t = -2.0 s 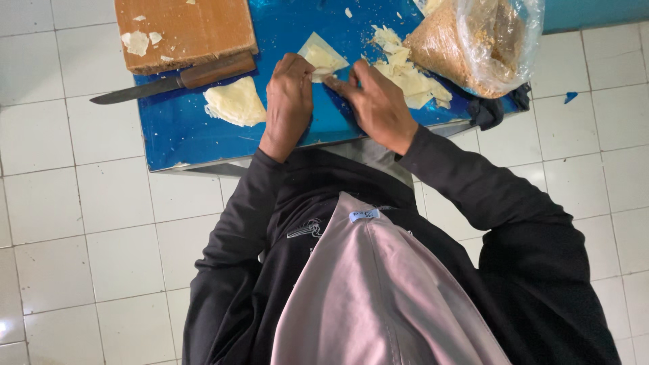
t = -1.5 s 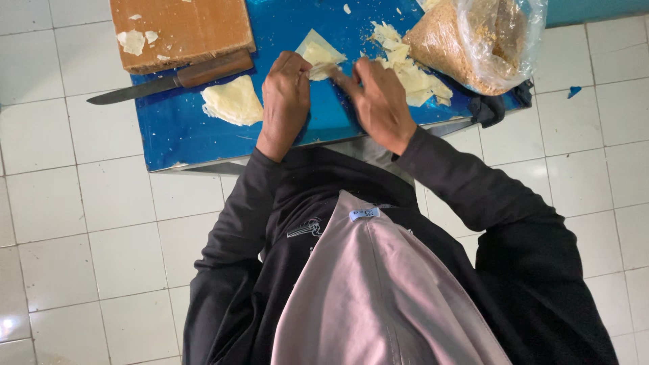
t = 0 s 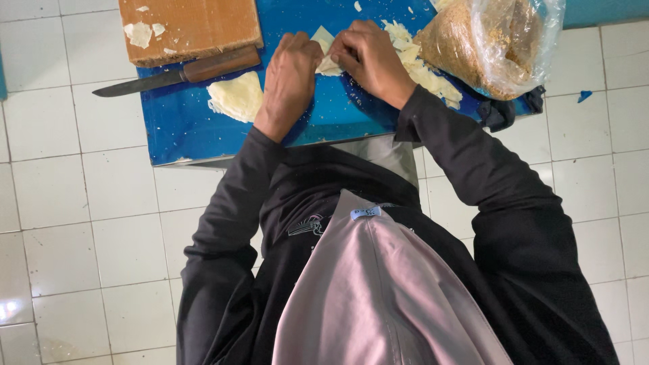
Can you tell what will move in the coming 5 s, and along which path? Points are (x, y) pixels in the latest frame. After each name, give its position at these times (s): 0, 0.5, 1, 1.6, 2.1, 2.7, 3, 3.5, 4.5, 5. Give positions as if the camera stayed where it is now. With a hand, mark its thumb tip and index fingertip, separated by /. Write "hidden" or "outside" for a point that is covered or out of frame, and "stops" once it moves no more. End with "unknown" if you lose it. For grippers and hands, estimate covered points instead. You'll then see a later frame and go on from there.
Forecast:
thin pale pastry wrapper: (327, 63) (320, 68) (321, 64) (319, 60) (322, 48) (310, 37) (326, 36) hidden hidden hidden
thin pale pastry wrapper: hidden hidden (318, 69) (318, 69) (318, 69) (318, 69) (309, 59) (315, 57) stops
left hand: (312, 57)/(316, 56) (312, 67)/(313, 54) (317, 62)/(313, 60) (317, 63)/(312, 56) (317, 53)/(313, 45) (296, 66)/(282, 56) (290, 66)/(278, 56) (285, 66)/(279, 46) (288, 63)/(272, 25) (304, 59)/(287, 19)
right hand: (333, 57)/(338, 54) (327, 68)/(330, 59) (324, 57)/(331, 55) (322, 58)/(327, 52) (338, 58)/(331, 45) (318, 40)/(305, 25) (329, 31)/(326, 29) unknown

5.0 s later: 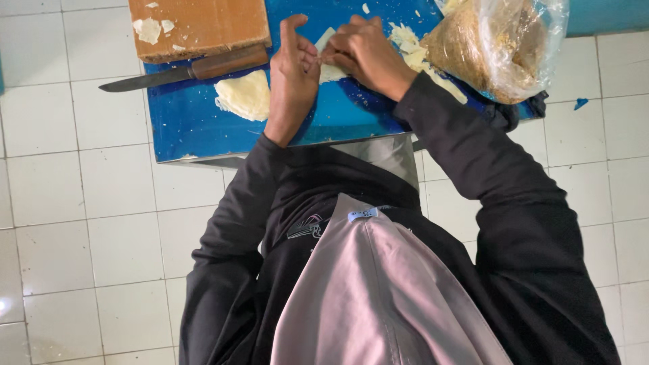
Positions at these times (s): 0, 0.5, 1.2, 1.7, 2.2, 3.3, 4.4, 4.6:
left hand: (317, 58)/(303, 18) (320, 79)/(317, 39) (319, 84)/(312, 42) (316, 73)/(309, 38) (323, 81)/(317, 43) (329, 85)/(324, 57) (324, 60)/(319, 54) (321, 62)/(315, 49)
right hand: (329, 64)/(332, 59) (379, 68)/(354, 59) (509, 56)/(510, 50) (333, 56)/(340, 58) (376, 70)/(353, 58) (345, 71)/(338, 60) (333, 65)/(334, 53) (333, 63)/(335, 57)

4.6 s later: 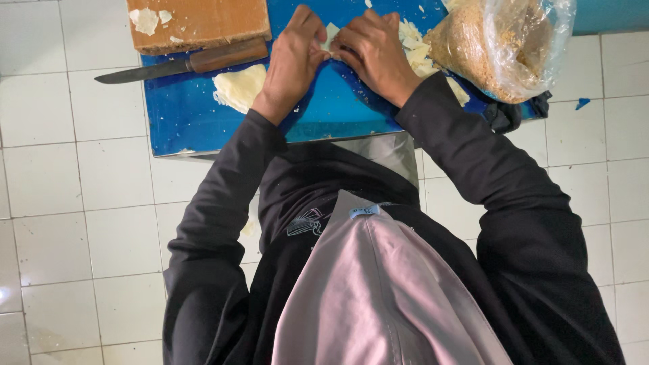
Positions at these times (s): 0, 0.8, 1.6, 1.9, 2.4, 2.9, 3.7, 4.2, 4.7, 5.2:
thin pale pastry wrapper: (329, 49) (328, 47) (324, 24) (328, 18) hidden hidden hidden hidden hidden hidden
thin pale pastry wrapper: hidden hidden hidden hidden hidden hidden (252, 77) (272, 72) (302, 57) (286, 70)
thin pale pastry wrapper: hidden hidden hidden hidden hidden hidden hidden hidden (327, 34) (329, 54)
left hand: (326, 54)/(321, 40) (325, 50)/(321, 39) (276, 57)/(266, 50) (237, 89)/(202, 85) (234, 85)/(223, 85) (229, 88)/(223, 87) (244, 81)/(224, 80) (262, 71)/(254, 72) (285, 62)/(283, 58) (270, 72)/(262, 67)
right hand: (339, 55)/(341, 49) (338, 49)/(339, 42) (352, 26)/(335, 12) (340, 26)/(337, 10) (267, 40)/(270, 29) (238, 77)/(245, 73) (255, 63)/(252, 63) (282, 61)/(275, 66) (350, 40)/(343, 40) (329, 59)/(321, 40)

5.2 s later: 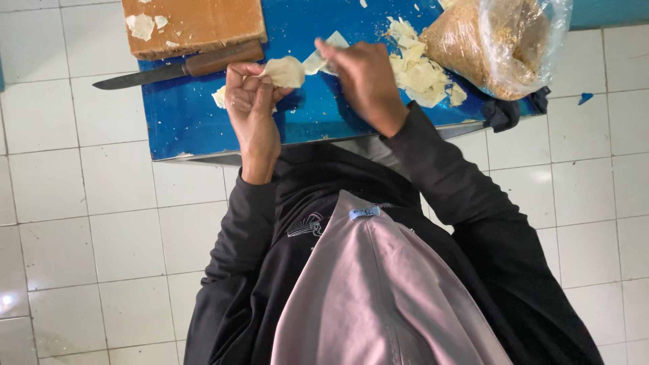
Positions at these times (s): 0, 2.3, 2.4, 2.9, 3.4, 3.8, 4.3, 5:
thin pale pastry wrapper: (284, 72) (327, 56) (329, 55) (328, 58) (333, 58) (332, 57) (332, 58) (338, 59)
left hand: (267, 74)/(259, 70) (315, 70)/(316, 53) (316, 73)/(319, 60) (314, 80)/(319, 65) (317, 82)/(321, 65) (317, 81)/(322, 64) (318, 83)/(323, 65) (325, 81)/(328, 59)
right hand: (327, 59)/(318, 41) (399, 20)/(369, 14) (371, 47)/(345, 43) (354, 46)/(327, 39) (369, 31)/(325, 23) (366, 35)/(331, 30) (365, 40)/(335, 30) (448, 13)/(436, 4)

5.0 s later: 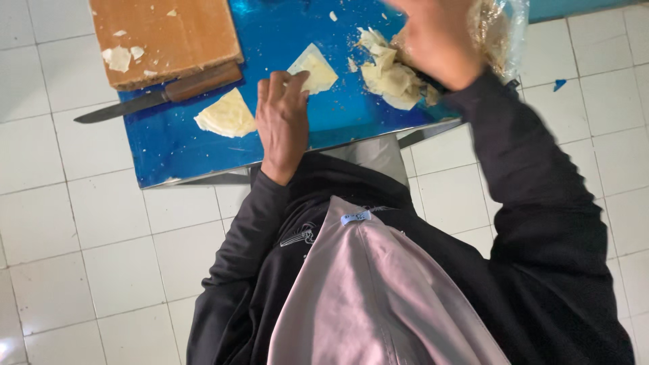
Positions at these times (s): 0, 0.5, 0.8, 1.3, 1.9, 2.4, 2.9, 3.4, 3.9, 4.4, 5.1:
left hand: (304, 95)/(305, 73) (308, 89)/(307, 55) (304, 93)/(294, 54) (300, 84)/(282, 48) (312, 86)/(295, 49) (309, 91)/(306, 66) (304, 86)/(307, 74) (300, 81)/(307, 76) (299, 82)/(307, 78) (307, 85)/(310, 78) (303, 76)/(304, 74)
right hand: (416, 19)/(404, 11) (521, 25)/(504, 22) (499, 55)/(494, 49) (469, 30)/(452, 29) (348, 71)/(321, 77) (368, 81)/(353, 79) (347, 85)/(332, 76) (339, 87)/(338, 74) (330, 77)/(323, 68) (323, 86)/(321, 75) (316, 82)/(319, 75)

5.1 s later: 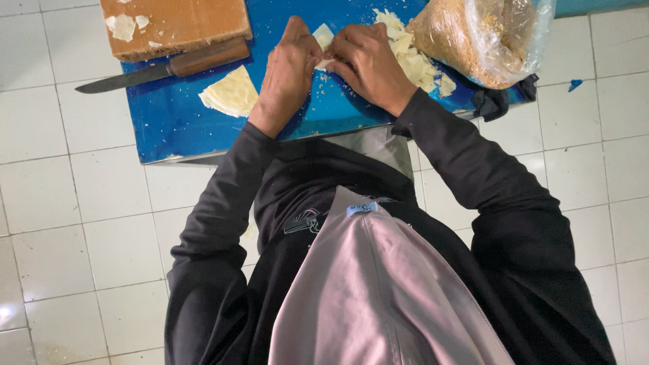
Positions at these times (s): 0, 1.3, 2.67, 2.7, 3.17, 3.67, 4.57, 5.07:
thin pale pastry wrapper: (324, 63) (314, 46) (313, 21) (314, 20) (329, 23) hidden hidden hidden
thin pale pastry wrapper: hidden (312, 41) (312, 41) (312, 41) (312, 41) (307, 32) (309, 62) (301, 54)
left hand: (316, 57)/(317, 54) (312, 55)/(311, 38) (293, 41)/(279, 27) (293, 44)/(279, 30) (289, 40)/(281, 33) (298, 34)/(285, 16) (284, 71)/(270, 36) (297, 81)/(287, 41)
right hand: (328, 63)/(332, 56) (324, 46)/(326, 41) (340, 24)/(322, 16) (338, 22)/(322, 13) (329, 18)/(332, 11) unknown

